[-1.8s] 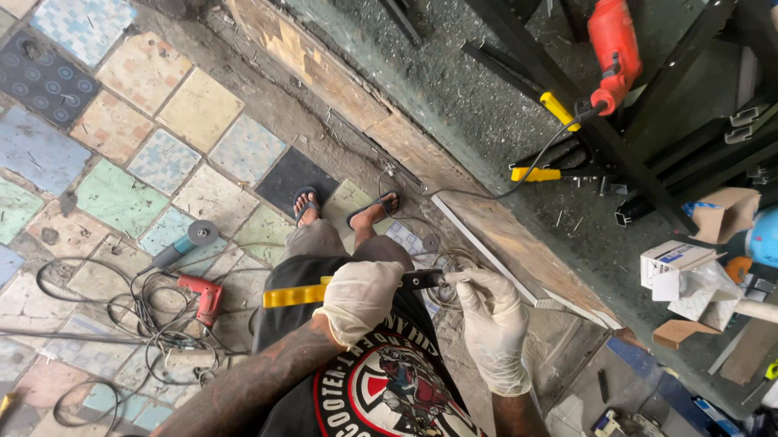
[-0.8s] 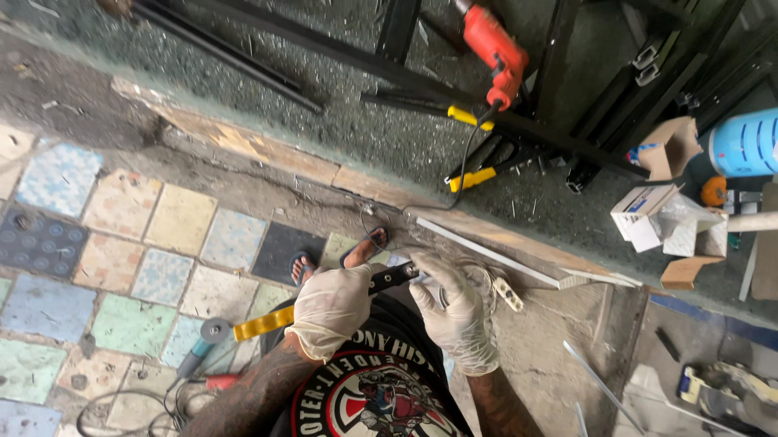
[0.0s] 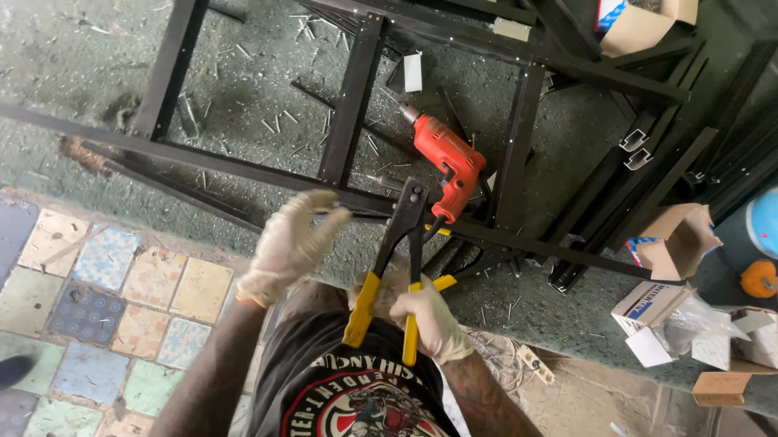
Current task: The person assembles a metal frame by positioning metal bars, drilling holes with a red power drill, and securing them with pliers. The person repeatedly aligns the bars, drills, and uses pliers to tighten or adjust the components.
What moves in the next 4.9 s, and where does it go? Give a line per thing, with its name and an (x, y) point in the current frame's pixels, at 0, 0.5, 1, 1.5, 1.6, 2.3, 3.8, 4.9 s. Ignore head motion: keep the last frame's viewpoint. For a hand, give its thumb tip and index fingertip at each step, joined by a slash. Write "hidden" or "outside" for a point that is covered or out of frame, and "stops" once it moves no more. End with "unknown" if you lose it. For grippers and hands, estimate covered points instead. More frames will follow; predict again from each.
hand rivet pliers with yellow handles: (396, 257) (373, 210) (370, 214) (372, 213) (368, 212) (371, 210) (363, 214) (384, 209)
left hand: (351, 213)/(338, 198) (352, 143)/(342, 96) (352, 150)/(340, 94) (357, 142)/(347, 97) (360, 148)/(354, 112) (351, 153)/(351, 119) stops
right hand: (387, 314)/(379, 295) (360, 240)/(354, 207) (367, 248)/(349, 216) (363, 228)/(343, 219) (353, 210)/(344, 221) (416, 207)/(407, 207) (362, 207)/(334, 225) (410, 203)/(400, 208)

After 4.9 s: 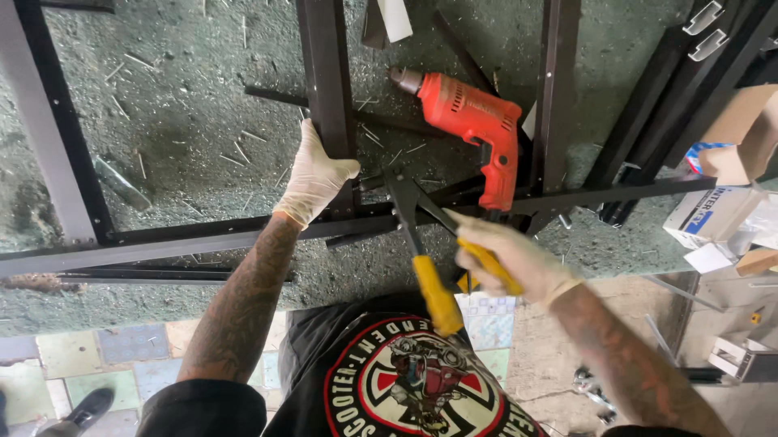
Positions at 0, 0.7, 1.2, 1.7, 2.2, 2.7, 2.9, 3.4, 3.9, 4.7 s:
hand rivet pliers with yellow handles: (425, 237) (400, 257) (413, 238) (403, 258) (410, 256) (449, 258) (451, 261) (445, 291) (405, 336) (414, 227)
left hand: (357, 169)/(338, 127) (357, 165)/(339, 127) (360, 169)/(341, 129) (354, 167)/(338, 125) (355, 167)/(333, 128) (138, 235)/(247, 163) (145, 300)/(254, 218) (414, 350)/(415, 298) (401, 397)/(386, 381) (230, 38)/(223, 39)
right hand: (460, 229)/(440, 223) (380, 259)/(377, 284) (466, 235)/(448, 227) (415, 260)/(378, 284) (390, 259)/(391, 278) (446, 291)/(430, 256) (448, 315)/(440, 259) (465, 378)/(437, 329) (381, 318)/(379, 307) (412, 270)/(395, 237)

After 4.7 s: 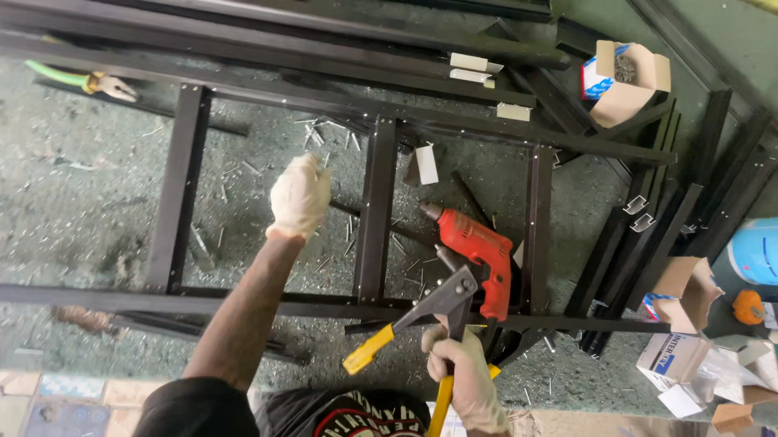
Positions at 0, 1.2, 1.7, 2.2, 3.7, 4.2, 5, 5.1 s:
hand rivet pliers with yellow handles: (438, 318) (423, 360) (425, 351) (423, 345) (288, 197) (280, 206) stops
red power drill: (478, 246) (478, 246) (478, 246) (478, 246) (482, 244) (519, 240) (489, 222) (489, 222)
left hand: (333, 172)/(325, 172) (387, 264)/(392, 266) (399, 271)/(404, 276) (406, 290)/(408, 296) (305, 206)/(289, 198) (393, 227)/(364, 210) stops
right hand: (433, 353)/(421, 324) (441, 411)/(429, 404) (436, 396)/(430, 392) (409, 361)/(410, 367) (490, 237)/(513, 244) (527, 246)/(523, 243) (504, 223)/(502, 219) (504, 223)/(501, 220)

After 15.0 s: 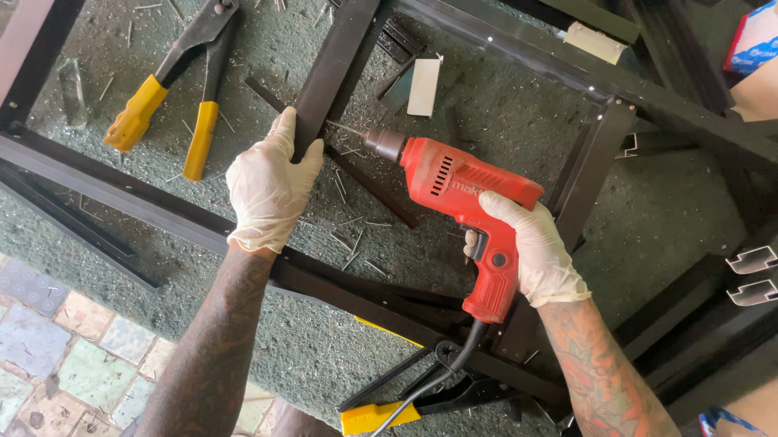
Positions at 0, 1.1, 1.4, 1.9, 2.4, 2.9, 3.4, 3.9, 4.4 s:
hand rivet pliers with yellow handles: (186, 75) (186, 75) (186, 75) (210, 68) (202, 72) (130, 62) (311, 247) (342, 202) (346, 186)
red power drill: (474, 193) (537, 259) (492, 220) (481, 173) (499, 183) (502, 190) stops
left hand: (315, 148)/(286, 113) (316, 137)/(289, 103) (274, 122)/(236, 71) (203, 106)/(176, 57) (183, 89)/(198, 83) (42, 97)/(96, 75) (273, 224)/(274, 160) (324, 149)/(307, 83) (327, 150)/(311, 92)
right hand: (480, 197)/(481, 194) (572, 262)/(528, 257) (529, 223)/(481, 224) (519, 165)/(467, 183) (499, 190)/(487, 217) outside/(138, 122) (235, 324)/(270, 263) (319, 253)/(317, 191) (336, 197)/(301, 179)

